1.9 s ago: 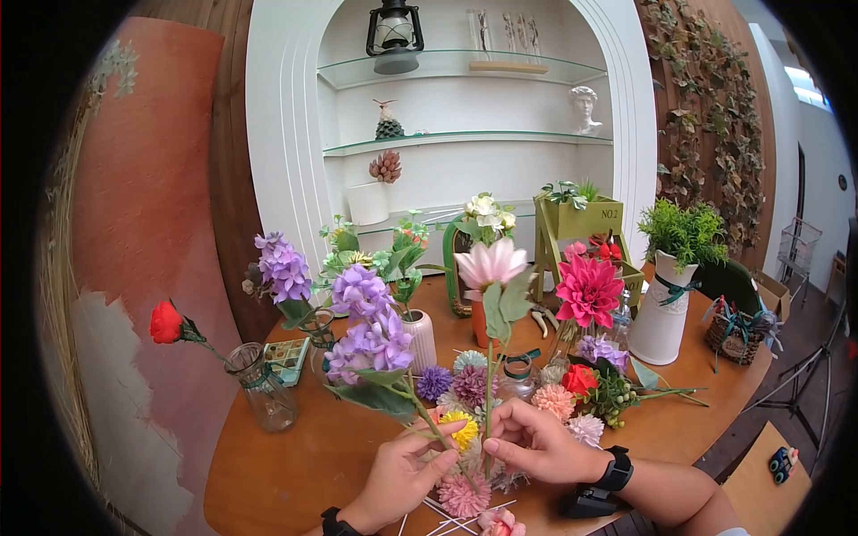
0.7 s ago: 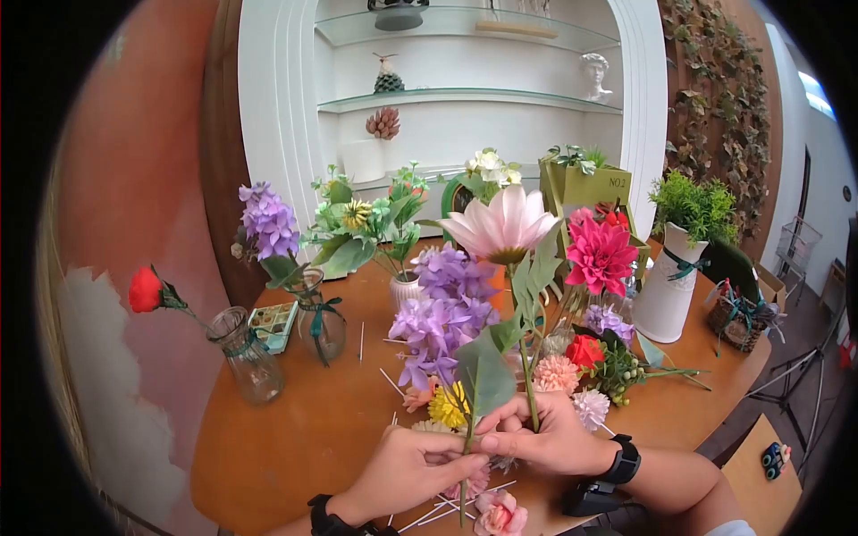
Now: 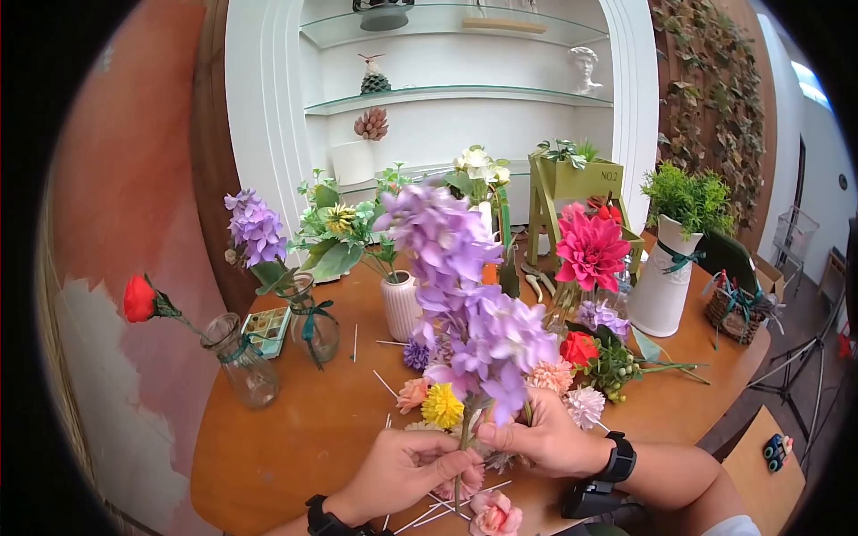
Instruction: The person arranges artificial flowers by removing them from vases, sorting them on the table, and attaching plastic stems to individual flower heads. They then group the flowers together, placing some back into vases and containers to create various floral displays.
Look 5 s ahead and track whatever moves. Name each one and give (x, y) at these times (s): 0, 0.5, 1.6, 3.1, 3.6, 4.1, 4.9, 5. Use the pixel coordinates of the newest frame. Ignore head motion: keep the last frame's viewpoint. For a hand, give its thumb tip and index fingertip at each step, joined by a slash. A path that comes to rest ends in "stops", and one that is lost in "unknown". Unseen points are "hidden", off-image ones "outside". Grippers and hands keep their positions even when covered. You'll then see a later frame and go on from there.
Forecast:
purple hydrangea stem: (469, 315) (469, 308) (463, 315) (373, 300) (154, 264) (118, 254) (224, 311) (223, 306)
pale pink flower stem: (488, 234) (488, 234) (476, 244) (465, 266) (475, 261) (466, 265) (460, 271) (458, 271)
left hand: (468, 456)/(479, 457) (467, 457)/(480, 460) (467, 458)/(478, 469) (428, 441)/(431, 395) (263, 348)/(255, 332) (181, 298)/(180, 300) (243, 371)/(226, 400) (259, 387)/(238, 422)
right hand: (479, 430)/(483, 432) (484, 424)/(489, 428) (474, 440)/(474, 441) (529, 361)/(500, 374) (527, 357)/(504, 370) (518, 362)/(497, 379) stops

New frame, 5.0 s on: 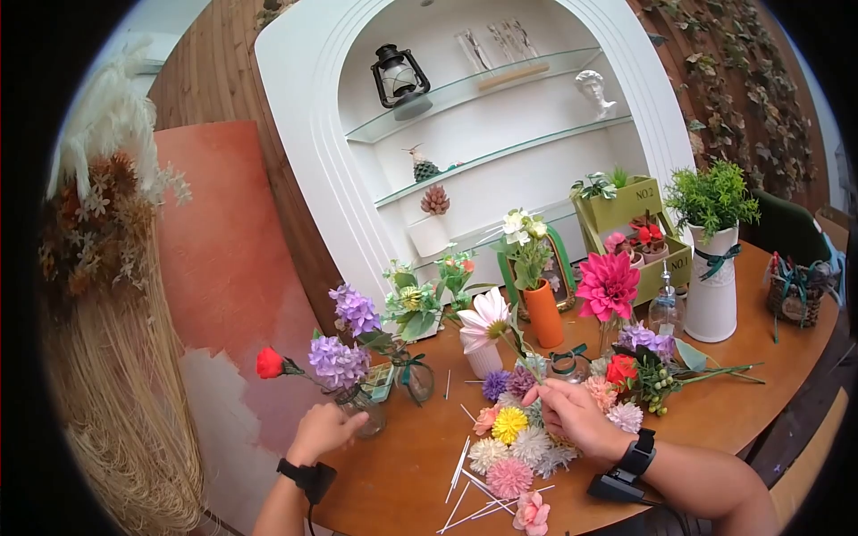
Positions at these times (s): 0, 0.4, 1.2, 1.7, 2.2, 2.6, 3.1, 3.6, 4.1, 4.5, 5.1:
pale pink flower stem: (491, 324) (487, 326) (530, 295) (529, 281) (636, 314) (703, 192) (580, 136) (551, 193) (555, 215) (533, 288) (533, 288)
left hand: (365, 416)/(348, 441) (458, 464)/(467, 470) (480, 449)/(492, 445) (467, 432)/(479, 428) (466, 433)/(476, 426) (468, 434)/(478, 428) stops
right hand: (540, 391)/(526, 404) (544, 394)/(526, 405) (531, 399)/(527, 367) (555, 356)/(554, 353) (597, 254)/(601, 245) (659, 196)/(661, 194) (586, 187)/(604, 188) (580, 235)/(599, 232) (586, 244)/(606, 229) (655, 274)/(664, 261) (704, 378)/(704, 368)

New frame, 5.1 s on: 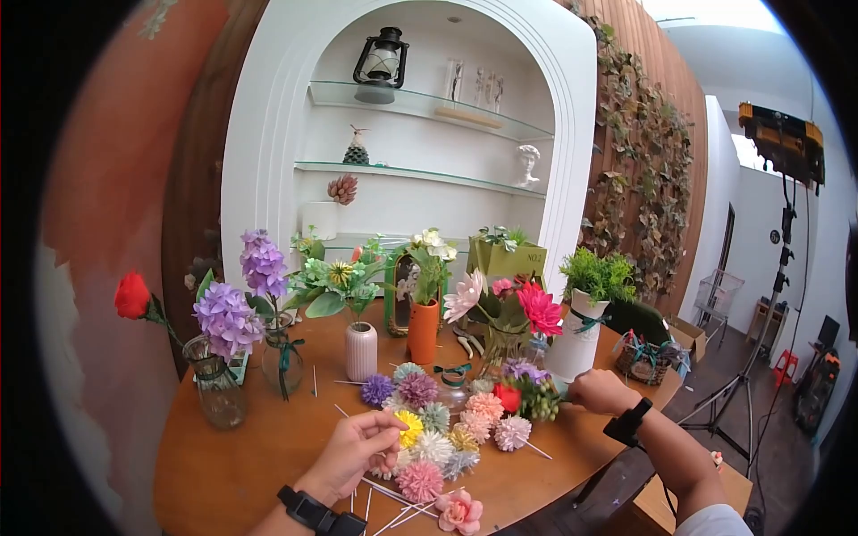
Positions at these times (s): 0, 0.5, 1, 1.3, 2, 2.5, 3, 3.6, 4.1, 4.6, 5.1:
green berry sprig: (539, 395) (577, 332) (595, 279) (552, 270) (437, 258) (427, 282) (447, 252) (444, 278) (458, 318) (476, 369) (477, 375)
right hand: (577, 403)/(576, 396) (598, 359)/(597, 350) (515, 327)/(495, 332) (471, 293)/(456, 286) (395, 289)/(397, 287) (319, 320)/(312, 310) (396, 282)/(399, 282) (376, 332)/(395, 335) (432, 274)/(415, 276) (430, 330)/(443, 335) (489, 366)/(479, 356)

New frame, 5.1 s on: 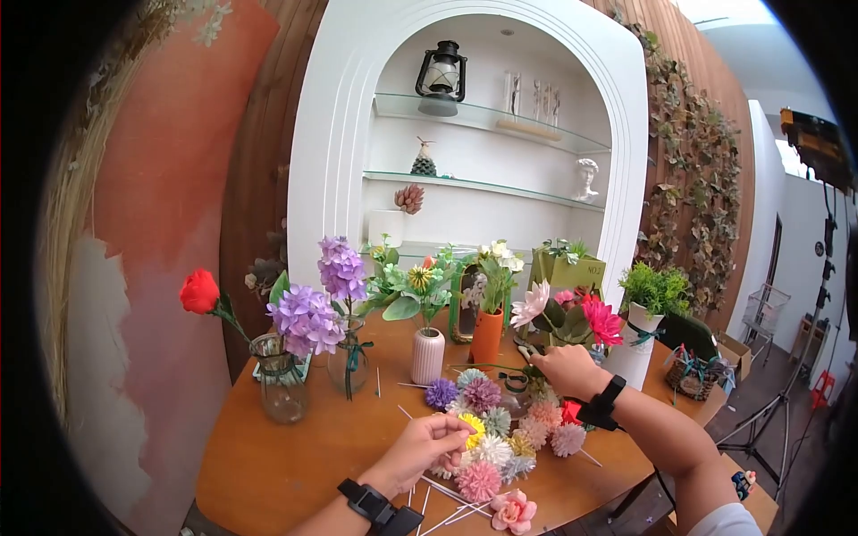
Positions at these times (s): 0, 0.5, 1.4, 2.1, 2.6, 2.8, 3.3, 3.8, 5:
green berry sprig: (539, 382) (558, 314) (496, 249) (482, 264) (478, 296) stops
purple hydrangea stem: (577, 381) (577, 381) (577, 381) (577, 381) (577, 381) (577, 381) (577, 381) hidden (593, 394)
right hand: (551, 374)/(542, 364) (552, 325)/(533, 307) (499, 289)/(481, 260) (486, 304)/(467, 278) (477, 361)/(445, 335) (484, 395)/(469, 375) (541, 386)/(542, 382) (568, 381)/(574, 383) (641, 424)/(642, 416)

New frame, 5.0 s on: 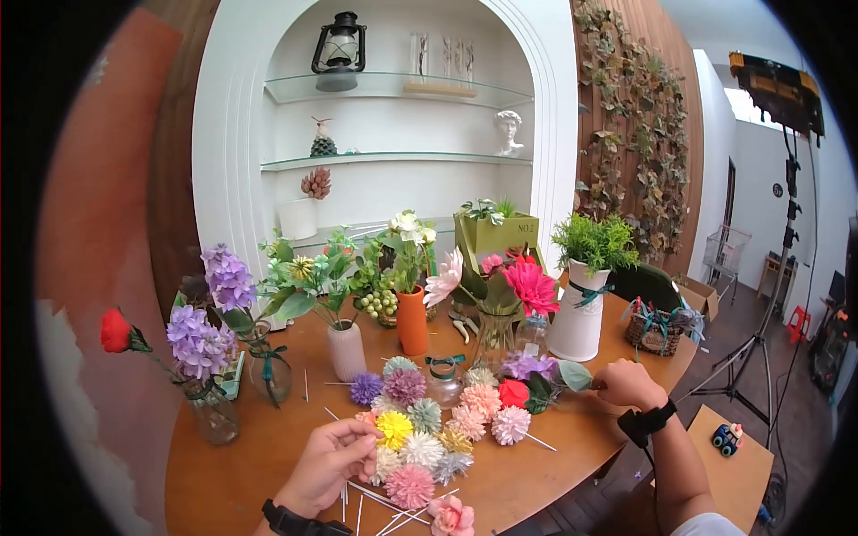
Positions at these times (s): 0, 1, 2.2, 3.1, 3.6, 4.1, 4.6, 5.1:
purple hydrangea stem: (536, 368) (624, 203) (459, 210) (480, 194) (465, 206) (455, 204) (444, 196) (451, 194)
right hand: (599, 395)/(600, 385) (513, 257)/(506, 262) (425, 259)/(444, 250) (442, 217)/(449, 231) (437, 241)/(451, 248) (433, 241)/(446, 241) (427, 242)/(430, 237) (426, 238)/(434, 236)

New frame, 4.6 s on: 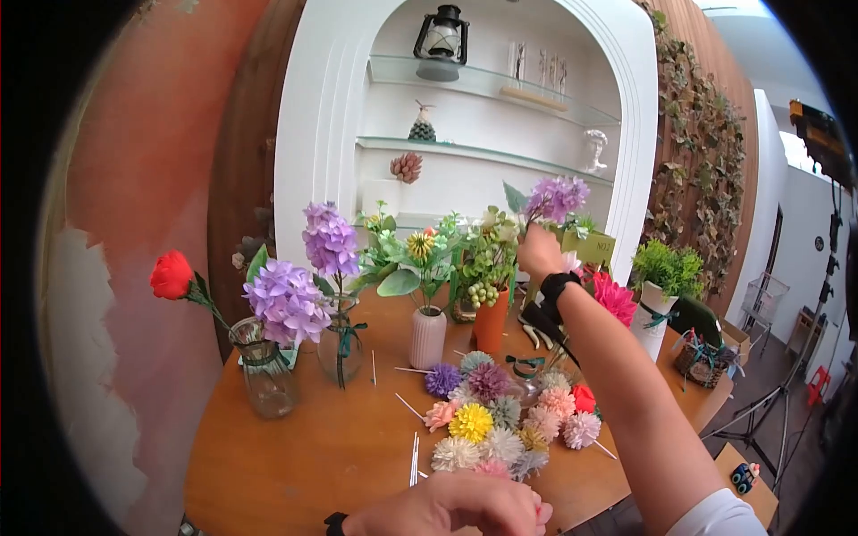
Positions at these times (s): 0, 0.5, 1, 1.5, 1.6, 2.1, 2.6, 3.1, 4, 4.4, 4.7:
purple hydrangea stem: (552, 202) (558, 201) (558, 201) (557, 201) (559, 201) (559, 200) (557, 200) (558, 199) (555, 201) (549, 236) (533, 229)
left hand: outside outside outside outside outside outside outside outside outside (506, 526)/(493, 529) (490, 478)/(479, 490)
right hand: (524, 244)/(525, 240) (522, 240)/(527, 239) (522, 239)/(528, 240) (523, 240)/(527, 241) (523, 240)/(527, 241) (524, 237)/(530, 242) (524, 237)/(528, 240) (523, 235)/(526, 241) (516, 239)/(524, 243) (504, 267)/(519, 273) (525, 268)/(544, 275)

